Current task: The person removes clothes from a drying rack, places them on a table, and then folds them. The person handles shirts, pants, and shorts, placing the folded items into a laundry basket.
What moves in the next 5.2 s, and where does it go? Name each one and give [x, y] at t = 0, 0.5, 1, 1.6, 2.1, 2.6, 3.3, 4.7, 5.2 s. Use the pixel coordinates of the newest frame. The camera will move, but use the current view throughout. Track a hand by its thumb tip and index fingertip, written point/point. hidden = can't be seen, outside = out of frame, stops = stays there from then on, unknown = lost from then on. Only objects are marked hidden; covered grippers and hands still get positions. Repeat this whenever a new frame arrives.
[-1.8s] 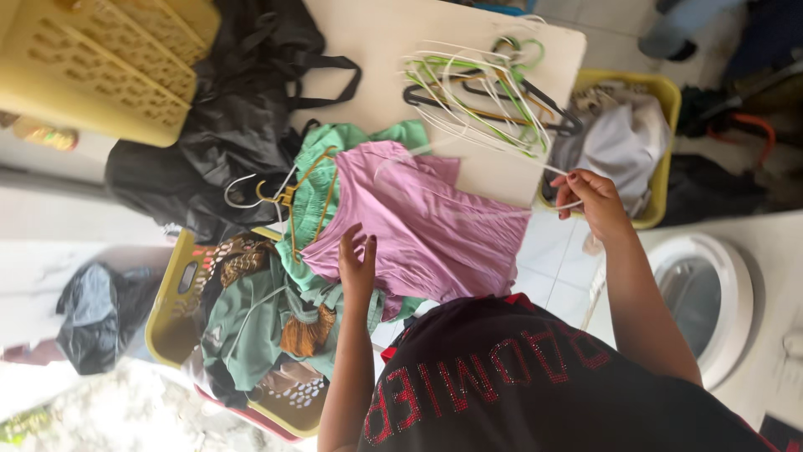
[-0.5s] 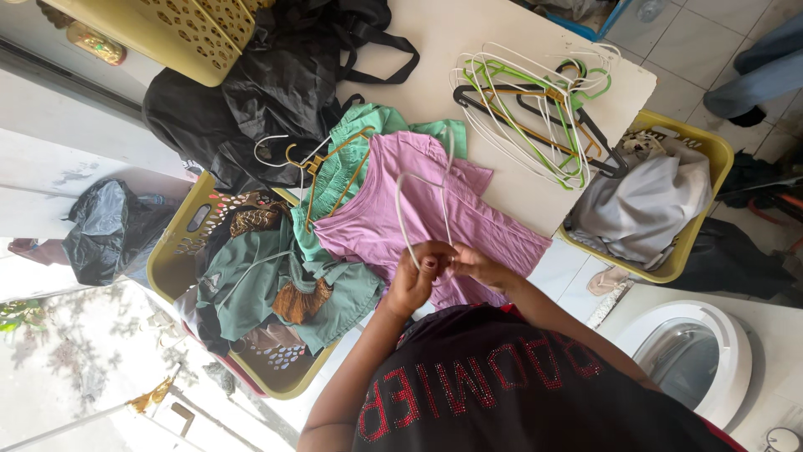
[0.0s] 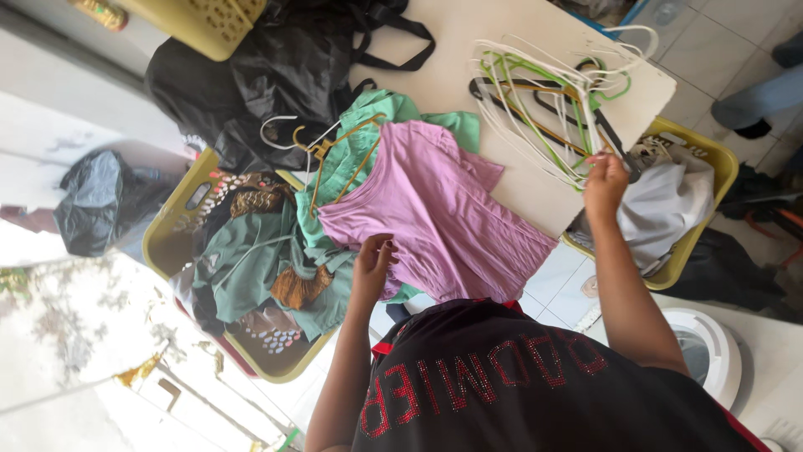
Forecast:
pink shirt: [433, 211] [433, 211] [423, 220] [349, 294] [309, 283] [175, 277] [310, 313] stops
mint green shorts: [355, 148] [355, 148] [355, 148] [355, 148] [355, 148] [355, 148] [355, 148] [384, 276] [251, 290]
white hanger: [590, 100] [560, 130] hidden hidden hidden hidden hidden hidden hidden
mustard yellow hanger: [339, 156] [339, 156] [341, 163] [350, 252] [448, 219] [563, 236] [569, 158] [544, 122] [544, 122]
white wire hanger: [297, 141] [297, 141] [297, 141] [297, 141] [297, 141] [297, 141] [297, 141] [406, 241] [462, 164]
left hand: [389, 243]/[391, 234] [373, 273]/[375, 265] [337, 309]/[339, 301] [277, 287]/[285, 278] [234, 273]/[256, 267] outside [303, 235]/[283, 223] [285, 317]/[261, 306] [98, 322]/[90, 320]
right hand: [599, 157]/[587, 163] [508, 147]/[512, 126] [354, 151]/[353, 138] [383, 250]/[376, 244] [507, 212]/[475, 249] [576, 249]/[541, 263] [591, 190]/[590, 186] [363, 238]/[365, 240] [533, 175]/[516, 201]

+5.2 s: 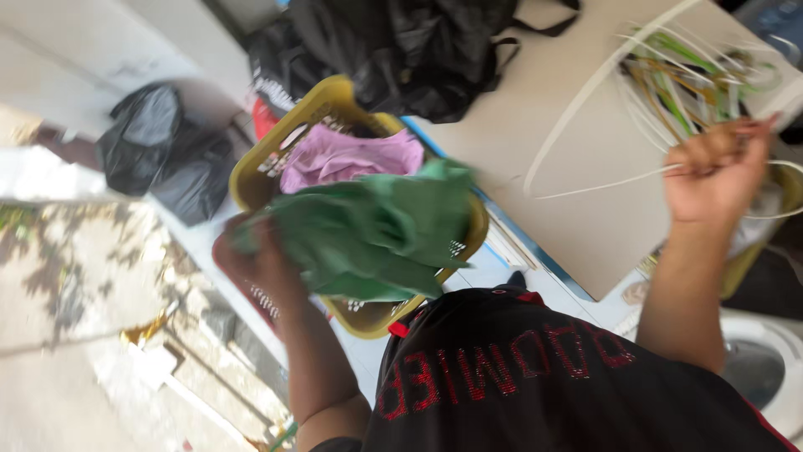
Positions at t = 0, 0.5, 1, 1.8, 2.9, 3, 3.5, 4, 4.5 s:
mint green shorts: [364, 232] [366, 190] stops
mustard yellow hanger: [688, 94] [688, 94] [688, 94] [688, 94] [725, 171] [717, 178] [732, 191] [691, 239] [635, 226]
white wire hanger: [640, 119] [610, 204] [574, 206] [557, 210] [565, 178] [569, 185] [529, 181] [581, 215] [562, 208]
left hand: [270, 221]/[258, 219] [447, 202]/[432, 170] [585, 225]/[585, 226] [608, 220]/[600, 220] [620, 211]/[624, 222] [622, 214]/[628, 224] [585, 210]/[585, 210] [649, 234]/[650, 246] [626, 244]/[623, 258]
right hand: [764, 125]/[743, 149] [624, 214]/[620, 203] [633, 216]/[647, 186] [696, 124]/[709, 119] [735, 195]/[725, 182] [722, 198]/[710, 184] [779, 216]/[764, 204] [761, 225]/[747, 219] [717, 128]/[759, 99]

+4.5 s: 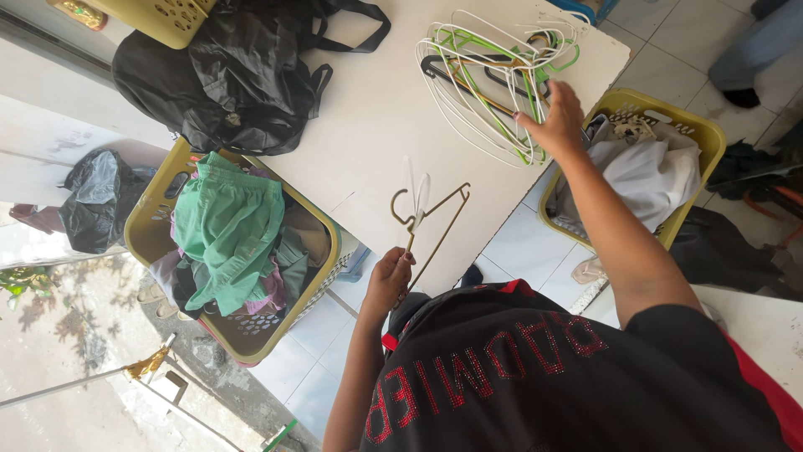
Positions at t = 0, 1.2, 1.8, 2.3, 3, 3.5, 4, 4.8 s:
mustard yellow hanger: [424, 232] [361, 222] [356, 234] [359, 235] [348, 245] [341, 247] [356, 233] [364, 201]
white wire hanger: [414, 213] [349, 222] [342, 236] [345, 239] [335, 248] [328, 246] [348, 233] [352, 196]
bunch of assorted hangers: [496, 85] [437, 194] [445, 199] [448, 195] [436, 196] [457, 217] [478, 232] [496, 237]
left hand: [408, 253]/[413, 265] [346, 246]/[356, 255] [344, 263]/[354, 270] [347, 264]/[358, 273] [338, 278]/[349, 285] [333, 275]/[344, 282] [347, 266]/[357, 274] [351, 239]/[362, 249]
right hand: [515, 118]/[548, 83] [462, 221]/[485, 181] [463, 156]/[505, 115] [474, 138]/[481, 114] [440, 144]/[450, 116] [450, 157]/[445, 147] [458, 178]/[455, 165] [518, 205]/[500, 193]

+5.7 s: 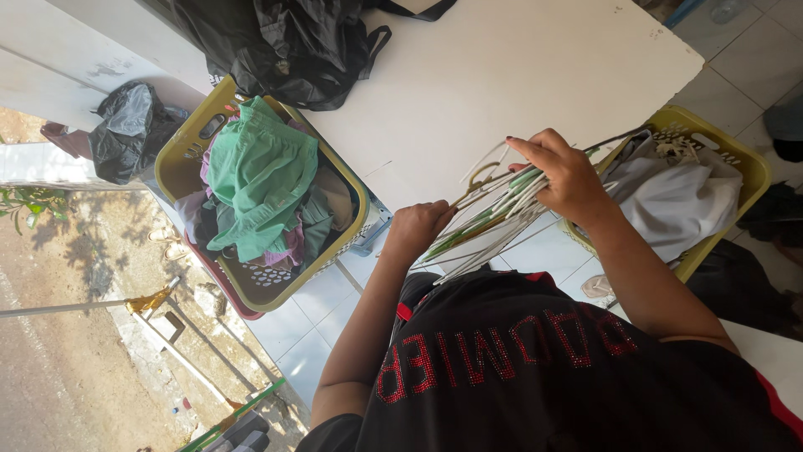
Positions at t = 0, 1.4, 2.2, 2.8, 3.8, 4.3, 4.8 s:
mustard yellow hanger: [483, 195] [442, 138] [482, 201] [504, 189] [495, 216] [488, 277] [527, 369]
white wire hanger: [483, 182] [497, 199] hidden hidden hidden hidden hidden
bunch of assorted hangers: [521, 207] [516, 224] [511, 218] [532, 217] [488, 247] [465, 295] [490, 366]
left hand: [454, 211]/[442, 217] [422, 175]/[437, 180] [482, 207]/[491, 197] [485, 261]/[490, 225] [474, 255]/[489, 238] [461, 325]/[476, 316] [487, 398]/[506, 395]
right hand: [533, 178]/[508, 144] [545, 207]/[520, 190] [523, 206]/[516, 166] [546, 221]/[541, 198] [485, 264]/[493, 241] [465, 328]/[485, 323] [488, 401]/[514, 405]

